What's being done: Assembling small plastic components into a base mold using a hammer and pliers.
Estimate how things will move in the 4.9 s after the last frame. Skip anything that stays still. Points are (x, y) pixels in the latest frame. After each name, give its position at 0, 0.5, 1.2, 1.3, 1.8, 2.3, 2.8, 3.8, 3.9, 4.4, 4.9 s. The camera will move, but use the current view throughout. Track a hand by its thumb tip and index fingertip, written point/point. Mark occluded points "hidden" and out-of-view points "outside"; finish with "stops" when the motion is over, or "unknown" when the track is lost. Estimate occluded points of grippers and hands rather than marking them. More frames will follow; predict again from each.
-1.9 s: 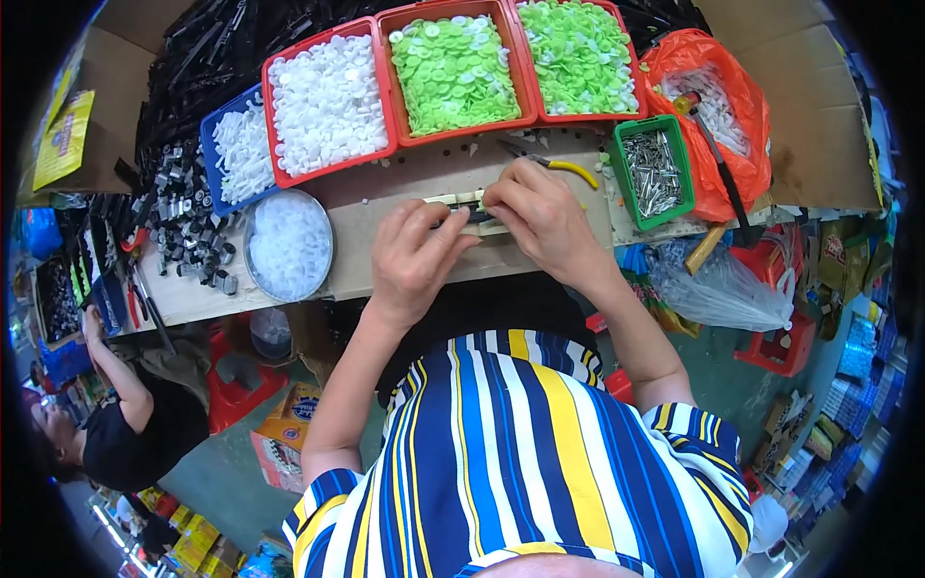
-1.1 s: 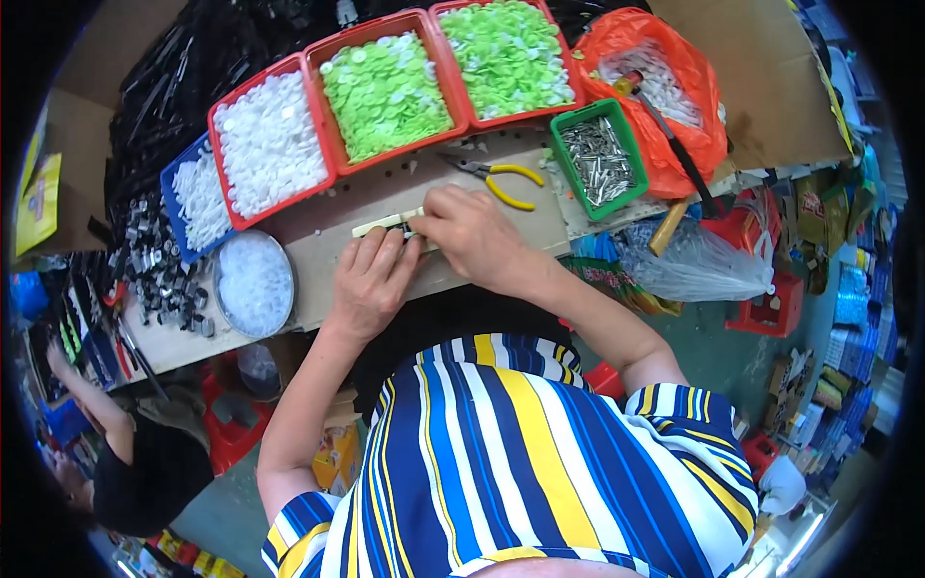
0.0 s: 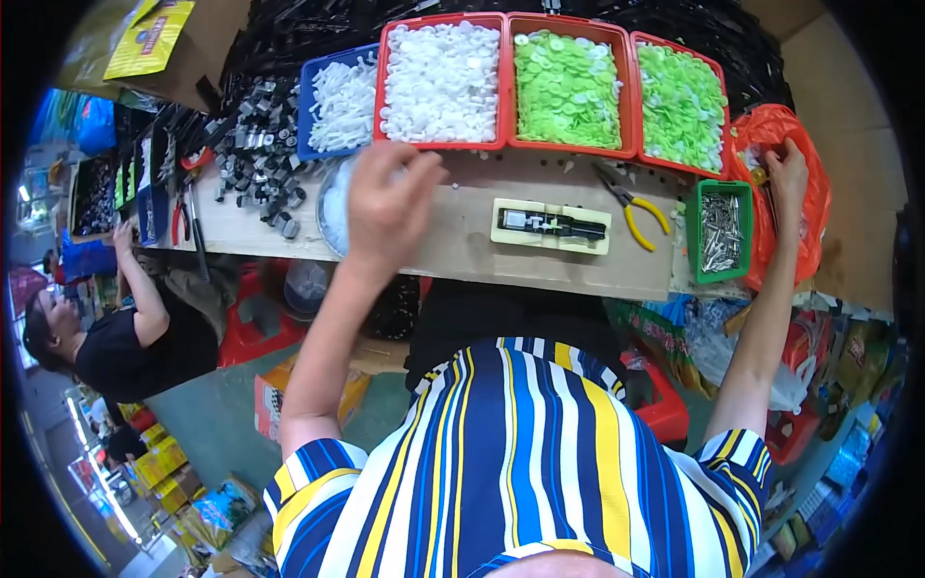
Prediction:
white plastic sleeve: hidden hidden (766, 164) (765, 164) (760, 161) (576, 216) (567, 224) (576, 223) stops
white plastic pin: hidden hidden (328, 100) (331, 122) (336, 180) (494, 189) (529, 205) (549, 215) (552, 216) (553, 221) (559, 224)
left hand: (431, 178)/(431, 161) (358, 105)/(356, 97) (335, 109)/(334, 91) (331, 131)/(332, 115) (335, 189)/(332, 175) (476, 196)/(474, 172) (519, 207)/(521, 186) (542, 223)/(543, 210) (543, 226)/(543, 209) (542, 231)/(546, 208) (549, 232)/(552, 222)
right hand: (773, 146)/(782, 142) (772, 154)/(781, 157) (773, 165)/(778, 165) (772, 165)/(776, 165) (762, 162)/(766, 159) (579, 229)/(589, 208) (574, 233)/(583, 220) (591, 250)/(597, 225) (595, 248)/(603, 226) (590, 247)/(597, 227) (586, 245)/(595, 233)

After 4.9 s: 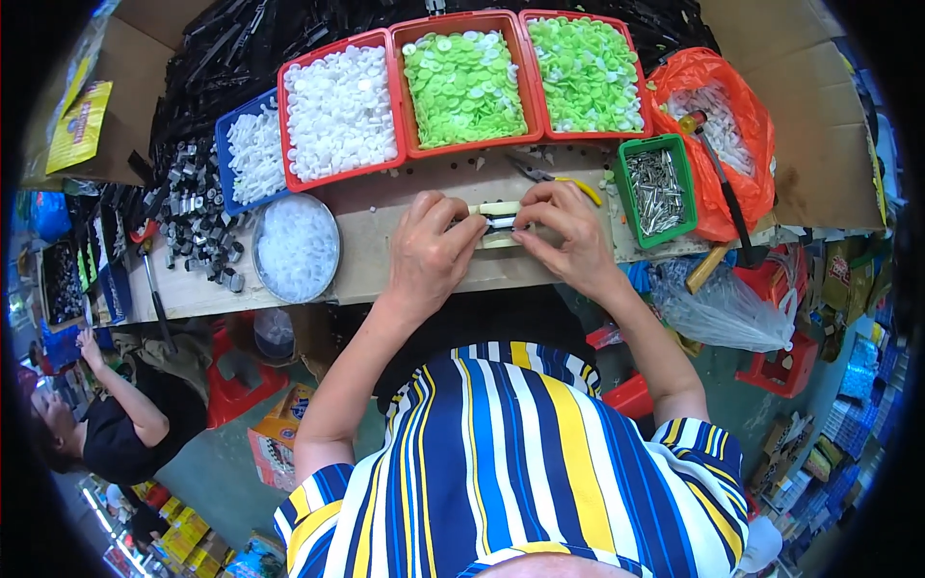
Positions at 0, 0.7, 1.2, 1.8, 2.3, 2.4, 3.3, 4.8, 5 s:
hammer with yellow head and black handle: (720, 173) (720, 173) (720, 173) (720, 173) (720, 173) (720, 173) (720, 173) (573, 234) (605, 234)
flat black plastic cover: hidden hidden (639, 35) (552, 114) (488, 221) (482, 229) (453, 228) (478, 231) (478, 231)
left hand: (477, 232)/(477, 222) (477, 232)/(477, 219) (474, 233)/(473, 218) (475, 174)/(469, 144) (467, 213)/(469, 208) (461, 215)/(465, 212) (430, 222)/(422, 205) (464, 239)/(470, 216) (463, 237)/(470, 217)
right hand: (519, 237)/(525, 223) (569, 167)/(568, 143) (647, 45)/(643, 35) (579, 119)/(583, 90) (513, 236)/(508, 206) (507, 243)/(504, 214) (487, 240)/(483, 212) (562, 237)/(568, 216) (572, 240)/(576, 206)

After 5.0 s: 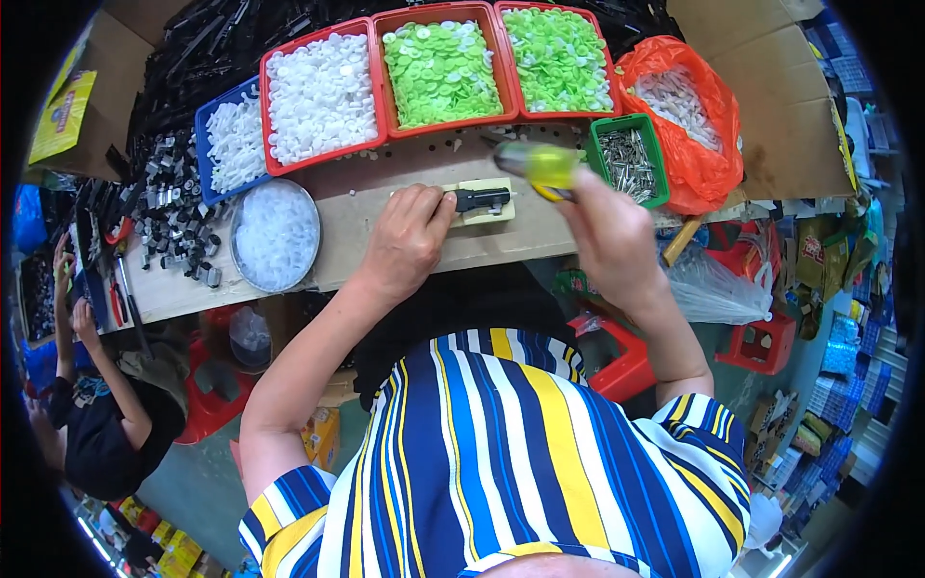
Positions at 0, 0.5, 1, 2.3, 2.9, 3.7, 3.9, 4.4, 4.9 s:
hammer with yellow head and black handle: (585, 199) (544, 223) (509, 218) (597, 215) (619, 171) (647, 138) (648, 143) (653, 150) (653, 150)
yellow-handled pliers: (506, 146) (506, 146) (506, 146) (506, 146) (506, 146) (506, 146) (506, 146) (532, 163) (550, 167)
long black plastic base: (465, 205) (465, 205) (465, 205) (465, 205) (463, 202) (425, 169) (400, 177) (392, 187) (428, 194)
flat black plastic cover: (471, 199) (471, 199) (471, 199) (471, 199) (462, 200) (428, 168) (406, 174) (395, 187) (435, 193)
left hand: (442, 218)/(449, 198) (446, 221)/(452, 197) (465, 246)/(466, 218) (454, 229)/(458, 204) (460, 222)/(464, 198) (433, 142)/(424, 135) (411, 126)/(407, 147) (447, 161)/(426, 188) (450, 186)/(456, 182)
right hand: (552, 211)/(555, 177) (525, 225)/(521, 192) (491, 213)/(466, 172) (555, 216)/(556, 182) (604, 165)/(607, 144) (636, 131)/(650, 106) (634, 137)/(646, 111) (536, 189)/(544, 164) (559, 183)/(552, 179)

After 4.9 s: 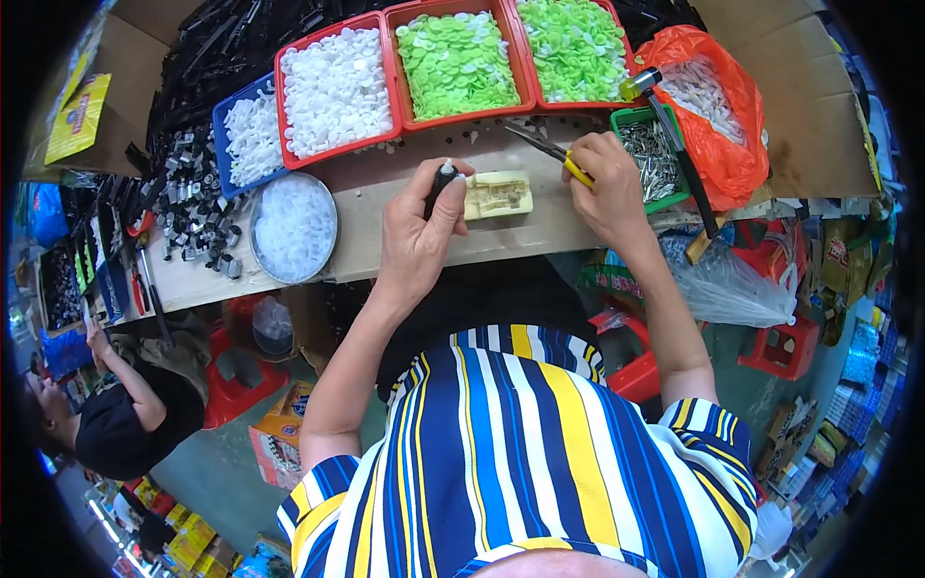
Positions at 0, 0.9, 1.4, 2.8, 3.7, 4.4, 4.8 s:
yellow-handled pliers: (567, 159) (535, 237) (557, 163) (543, 152) stops
long black plastic base: (441, 188) (470, 266) hidden hidden hidden hidden hidden
flat black plastic cover: (441, 188) (457, 266) hidden hidden hidden hidden hidden
long black plastic base with metal end: hidden hidden hidden (458, 4) (458, 194) stops
small black and silver clip: hidden hidden hidden hidden (230, 268) (227, 277) (382, 218)
left hand: (461, 180)/(469, 175) (456, 235)/(483, 286) (379, 314)/(370, 302) (475, 32)/(475, 10) (237, 274)/(228, 265) (236, 281)/(225, 267) (380, 229)/(375, 207)
right hand: (577, 175)/(570, 171) (553, 244)/(546, 238) (569, 184)/(566, 172) (555, 153)/(560, 109) (507, 206)/(486, 191) (501, 220)/(481, 194) (500, 215)/(480, 195)

